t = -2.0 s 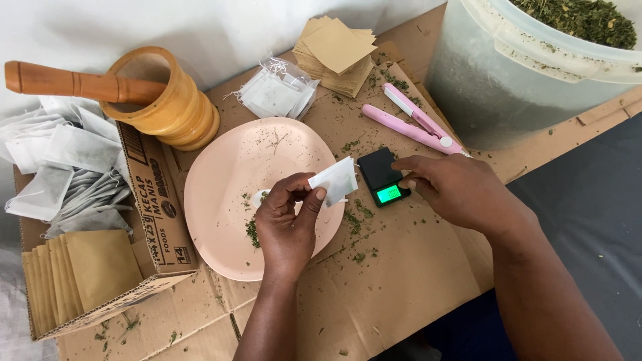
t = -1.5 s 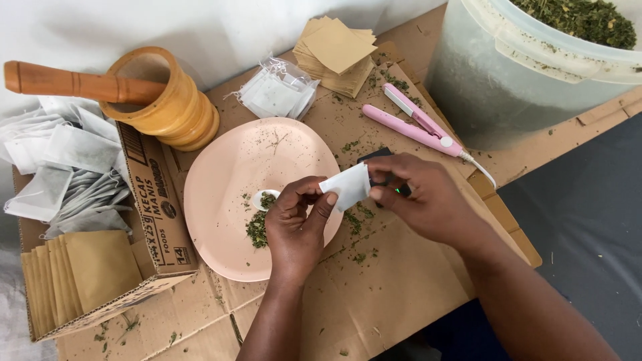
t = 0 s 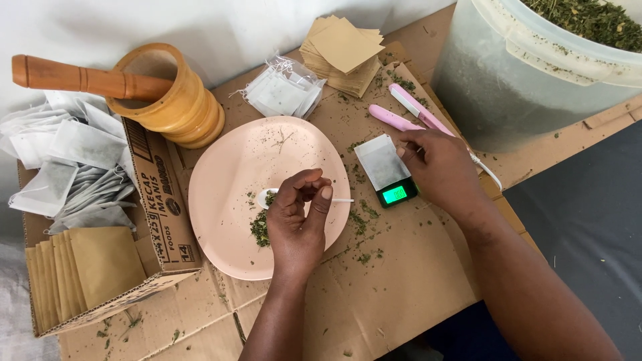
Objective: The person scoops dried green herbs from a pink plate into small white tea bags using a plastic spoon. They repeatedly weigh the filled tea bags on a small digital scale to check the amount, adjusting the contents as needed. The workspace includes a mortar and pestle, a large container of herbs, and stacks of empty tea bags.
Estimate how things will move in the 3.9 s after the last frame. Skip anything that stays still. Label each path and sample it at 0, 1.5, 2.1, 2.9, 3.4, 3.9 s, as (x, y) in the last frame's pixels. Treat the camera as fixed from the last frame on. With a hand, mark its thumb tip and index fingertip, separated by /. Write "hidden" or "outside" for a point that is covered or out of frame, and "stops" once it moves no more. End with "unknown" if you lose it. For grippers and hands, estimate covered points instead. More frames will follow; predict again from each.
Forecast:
right hand: (409, 148)/(397, 134) (417, 142)/(409, 132) (410, 139)/(402, 129) (393, 147)/(384, 140) (391, 144)/(385, 142) (392, 138)/(382, 140)

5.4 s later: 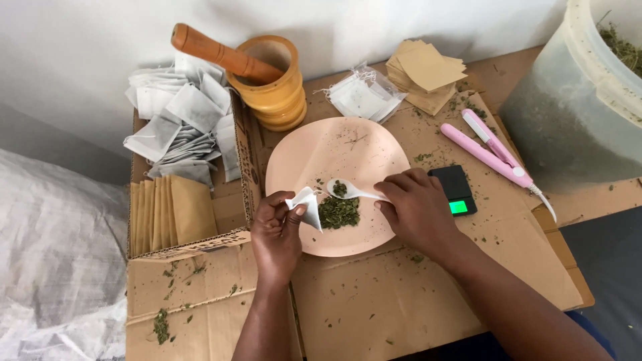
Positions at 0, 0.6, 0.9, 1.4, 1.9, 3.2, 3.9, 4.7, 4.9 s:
white tea bag: (306, 207) (309, 209) (311, 216) (316, 218) (315, 204) (328, 199) stops
white plastic spoon: (354, 192) (350, 192) (343, 187) (340, 192) (344, 189) (357, 191) stops
left hand: (302, 206)/(292, 193) (297, 205)/(301, 199) (300, 205)/(307, 198) (306, 207)/(314, 200) (315, 217)/(297, 182) (317, 218)/(308, 200) (312, 214)/(304, 199) stops
right hand: (383, 203)/(376, 190) (384, 198)/(377, 189) (384, 185)/(375, 177) (375, 185)/(364, 180) (373, 187)/(364, 182) (370, 186)/(362, 184) (370, 183)/(362, 182) (370, 187)/(362, 187) (372, 183)/(364, 181)

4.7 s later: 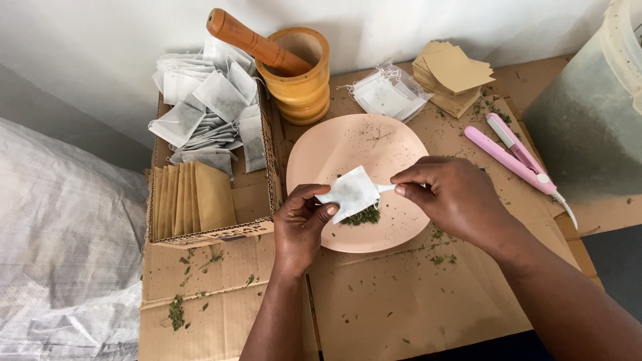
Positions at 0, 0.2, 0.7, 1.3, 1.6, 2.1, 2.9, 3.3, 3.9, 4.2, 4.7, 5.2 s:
white tea bag: (350, 195) (349, 194) (347, 191) (346, 189) (347, 190) (343, 191) (335, 199) (331, 197) (337, 196) (343, 199) (345, 202) (347, 203)
white plastic spoon: (385, 188) (385, 185) (383, 182) (385, 177) (384, 179) (382, 178) (386, 163) (379, 179) (358, 177) stops
left hand: (334, 209)/(326, 194) (334, 208)/(327, 193) (332, 206)/(324, 191) (330, 206)/(324, 189) (331, 204)/(326, 189) (337, 207)/(324, 181) (330, 203)/(327, 190) (321, 196)/(322, 190) (322, 194)/(326, 188) (330, 195)/(342, 179) (336, 200)/(346, 186) (349, 207)/(343, 198)
right hand: (400, 184)/(392, 183) (403, 180)/(394, 178) (403, 180)/(396, 174) (408, 177)/(400, 172) (408, 176)/(399, 169) (408, 178)/(400, 170) (420, 167)/(414, 158) (410, 180)/(403, 175) (369, 193)/(362, 177) (360, 190)/(353, 186) stops

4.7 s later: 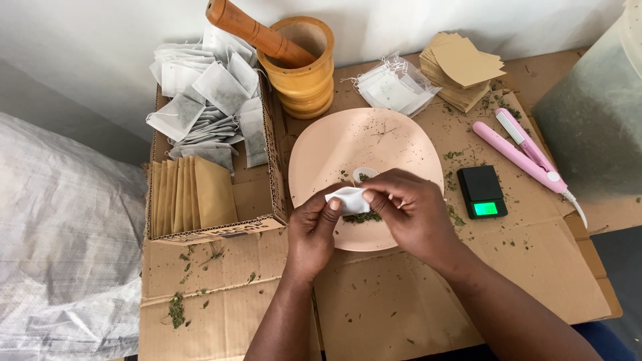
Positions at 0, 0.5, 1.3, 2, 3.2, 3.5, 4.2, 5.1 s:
white tea bag: (349, 201) (352, 201) (351, 215) (353, 216) (356, 210) stops
left hand: (340, 199)/(350, 184) (353, 205)/(348, 196) (344, 200)/(341, 196) (352, 207)/(345, 193) (355, 207)/(343, 189) (355, 208)/(346, 191) (359, 210)/(352, 195) (355, 206)/(350, 191)
right hand: (366, 188)/(353, 179) (366, 191)/(356, 182) (364, 203)/(356, 199) (364, 199)/(356, 197) (360, 212)/(355, 200) (360, 204)/(354, 194) (354, 216)/(359, 210) (373, 205)/(380, 203)

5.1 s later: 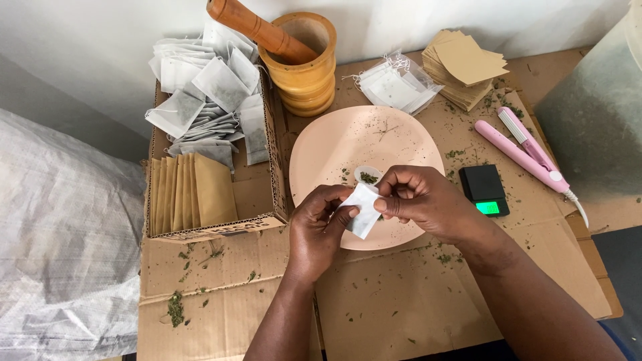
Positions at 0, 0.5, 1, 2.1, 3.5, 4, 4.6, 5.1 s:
white tea bag: (363, 210) (361, 207) (359, 205) (352, 201) (366, 206) (353, 199) (358, 198) (360, 200)
left hand: (358, 206)/(353, 191) (351, 205)/(347, 189) (351, 204)/(346, 186) (343, 201)/(339, 186) (368, 216)/(364, 202) (353, 205)/(352, 202) (357, 205)/(356, 198) (359, 206)/(357, 198)
right hand: (376, 205)/(383, 202) (398, 168)/(402, 172) (395, 172)/(392, 164) (393, 178)/(385, 171) (378, 197)/(372, 179) (496, 180)/(486, 169) (508, 189)/(496, 182) (506, 187)/(493, 181)

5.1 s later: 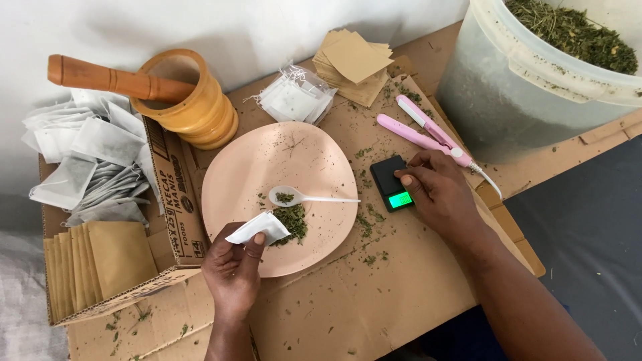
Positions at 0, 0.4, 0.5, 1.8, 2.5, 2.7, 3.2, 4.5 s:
white tea bag: (260, 229) (261, 229) (260, 227) (264, 227) (264, 227) (264, 227) (274, 220) (379, 170)
left hand: (260, 236)/(257, 227) (260, 236)/(258, 227) (260, 236)/(253, 226) (263, 235)/(258, 228) (264, 234)/(260, 227) (263, 235)/(259, 228) (274, 229)/(270, 216) (383, 173)/(379, 169)
right hand: (407, 176)/(399, 171) (406, 177)/(399, 172) (407, 177)/(399, 171) (424, 187)/(405, 165) (421, 188)/(403, 165) (418, 179)/(408, 162) (415, 168)/(410, 156) (397, 182)/(400, 161)

